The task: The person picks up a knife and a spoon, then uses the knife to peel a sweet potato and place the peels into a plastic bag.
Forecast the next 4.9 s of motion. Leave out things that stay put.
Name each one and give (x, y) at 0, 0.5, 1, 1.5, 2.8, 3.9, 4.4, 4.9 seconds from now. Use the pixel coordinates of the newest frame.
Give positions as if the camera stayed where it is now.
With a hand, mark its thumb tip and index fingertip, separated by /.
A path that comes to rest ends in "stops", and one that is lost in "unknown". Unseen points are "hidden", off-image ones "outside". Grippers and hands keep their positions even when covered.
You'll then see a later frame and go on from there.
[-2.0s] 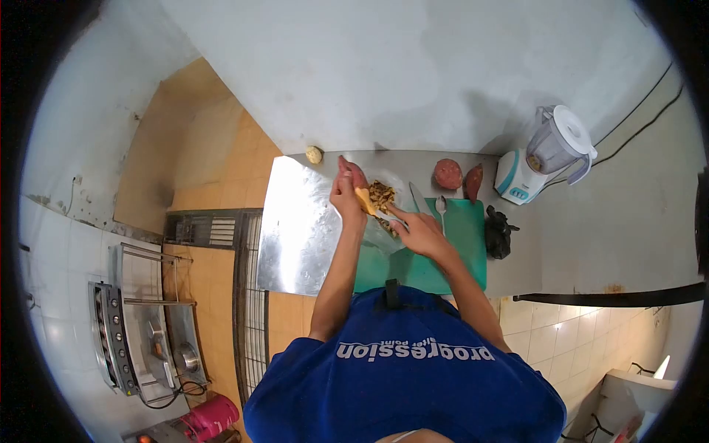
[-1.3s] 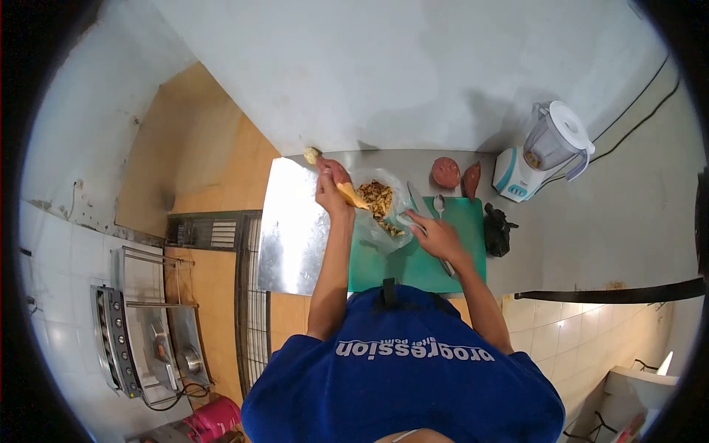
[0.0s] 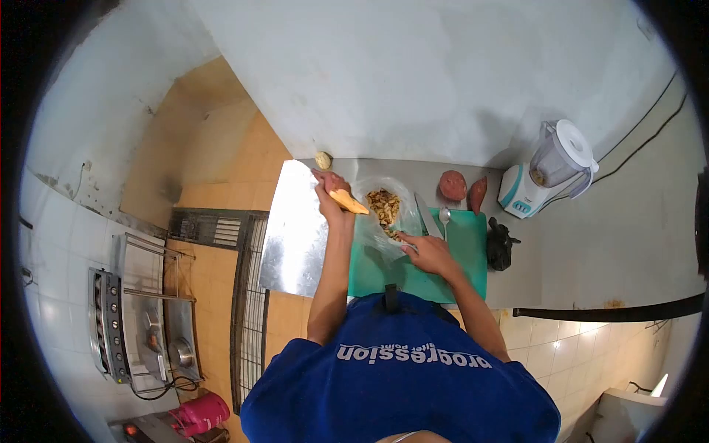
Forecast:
long partly peeled sweet potato: (340, 194) (339, 198) (343, 203) (353, 199) (361, 191) stops
small pale vegetable peeler: (403, 244) (404, 243) (404, 245) (408, 234) (399, 233) (395, 225) (402, 221) (396, 216)
left hand: (318, 178)/(329, 171) (318, 183)/(330, 177) (321, 187)/(334, 183) (338, 179)/(346, 178) (349, 172)/(349, 173) (346, 171)/(340, 170) (345, 173)/(345, 170) (343, 173)/(341, 174)
right hand: (402, 244)/(396, 228) (405, 244)/(399, 229) (405, 250)/(399, 233) (410, 238)/(405, 224) (400, 233)/(396, 220) (397, 228)/(395, 212) (406, 224)/(403, 208) (399, 218)/(397, 201)

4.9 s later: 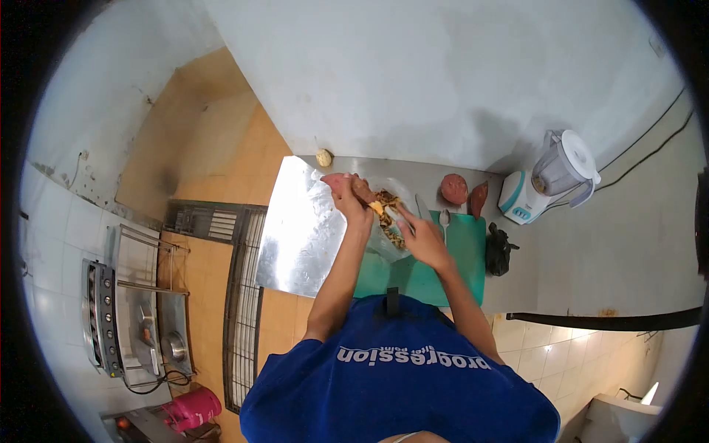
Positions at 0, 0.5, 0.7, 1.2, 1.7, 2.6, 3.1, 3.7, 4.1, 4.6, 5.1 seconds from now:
long partly peeled sweet potato: (359, 189) (362, 187) (356, 182) (357, 185) (357, 187) (359, 186) (366, 189) (371, 189) (370, 188) (371, 188) (377, 181)
small pale vegetable peeler: (398, 218) (394, 216) (399, 240) (402, 236) (404, 236) (406, 229) (406, 218) stops
left hand: (346, 173)/(343, 173) (352, 170)/(353, 171) (341, 166)/(346, 165) (339, 168)/(346, 170) (336, 167)/(342, 166) (336, 165)/(351, 167) (344, 170)/(359, 170) (353, 169)/(363, 170) (353, 169)/(364, 168) (353, 169)/(361, 165) (375, 163)/(371, 163)
right hand: (401, 221)/(400, 204) (396, 219)/(394, 202) (399, 238)/(397, 222) (403, 237)/(402, 221) (406, 236)/(404, 220) (407, 233)/(404, 217) (408, 223)/(404, 204) (403, 222)/(400, 204) (399, 220)/(396, 204) (399, 227)/(395, 212) (404, 221)/(401, 200)

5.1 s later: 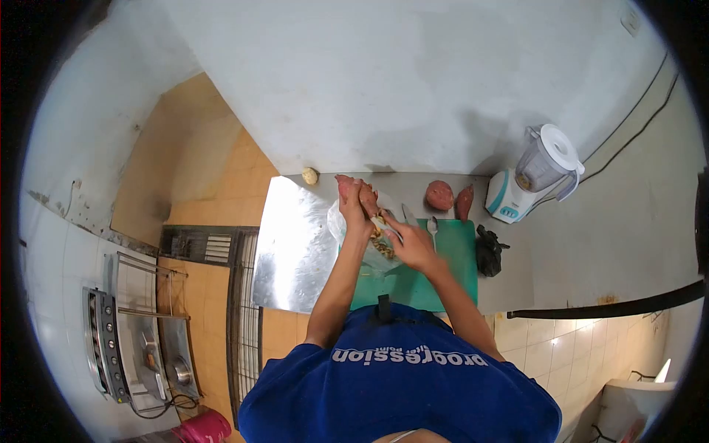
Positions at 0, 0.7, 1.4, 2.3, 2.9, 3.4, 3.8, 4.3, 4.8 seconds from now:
long partly peeled sweet potato: (361, 195) (382, 222) (384, 229) (377, 224) (383, 226) (380, 219) stops
small pale vegetable peeler: (387, 228) (404, 204) (403, 216) (388, 222) (394, 214) (395, 213) (396, 217) (397, 215) (410, 211)
left hand: (357, 178)/(354, 178) (385, 209)/(382, 206) (382, 215)/(381, 213) (362, 212)/(376, 211) (371, 213)/(376, 205) (388, 217)/(377, 205) stops
right hand: (390, 232)/(386, 212) (400, 209)/(407, 189) (397, 219)/(395, 213) (387, 225)/(390, 211) (393, 217)/(395, 201) (396, 214)/(398, 199) (396, 217)/(395, 204) (398, 217)/(396, 205) (411, 213)/(409, 212)

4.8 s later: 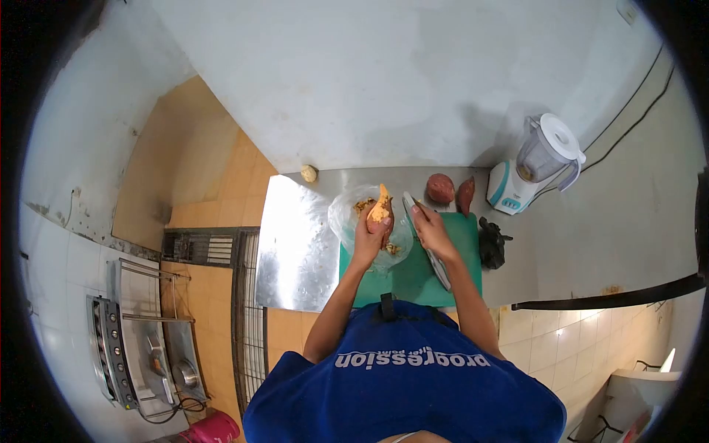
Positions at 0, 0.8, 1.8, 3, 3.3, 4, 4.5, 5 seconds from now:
long partly peeled sweet potato: (380, 213) (383, 217) (364, 208) (366, 211) (379, 217) (362, 206) (364, 207) (367, 203)
small pale vegetable peeler: (411, 205) (398, 217) (391, 241) (384, 233) (389, 208) (386, 248) (383, 239) (386, 236)
left hand: (389, 216)/(379, 203) (391, 217)/(383, 205) (355, 200)/(362, 194) (354, 206)/(366, 200) (369, 208)/(378, 202) (343, 193)/(357, 189) (346, 196)/(361, 191) (353, 193)/(367, 190)
right hand: (412, 208)/(409, 207) (400, 218)/(399, 204) (393, 239)/(392, 228) (387, 235)/(389, 225) (390, 209)/(392, 197) (388, 249)/(389, 234) (385, 240)/(387, 229) (388, 237)/(390, 226)

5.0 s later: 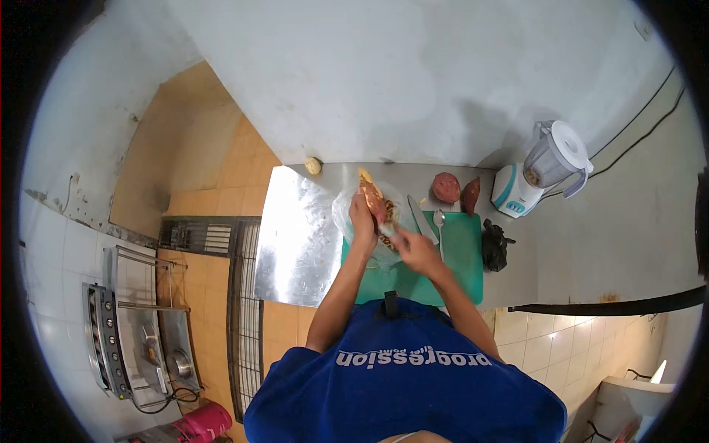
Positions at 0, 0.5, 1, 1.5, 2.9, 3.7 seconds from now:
long partly peeled sweet potato: (373, 199) (376, 199) (381, 200) (383, 204) (383, 210) (383, 211)
small pale vegetable peeler: (391, 234) (395, 222) (396, 215) (395, 209) (397, 214) (395, 229)
left hand: (360, 188)/(374, 186) (365, 188)/(379, 190) (371, 189)/(384, 192) (370, 188)/(382, 189) (374, 191)/(383, 197) (370, 193)/(384, 197)
right hand: (393, 235)/(395, 224) (396, 224)/(398, 212) (399, 219)/(402, 207) (398, 211)/(400, 198) (400, 218)/(402, 206) (399, 232)/(400, 218)

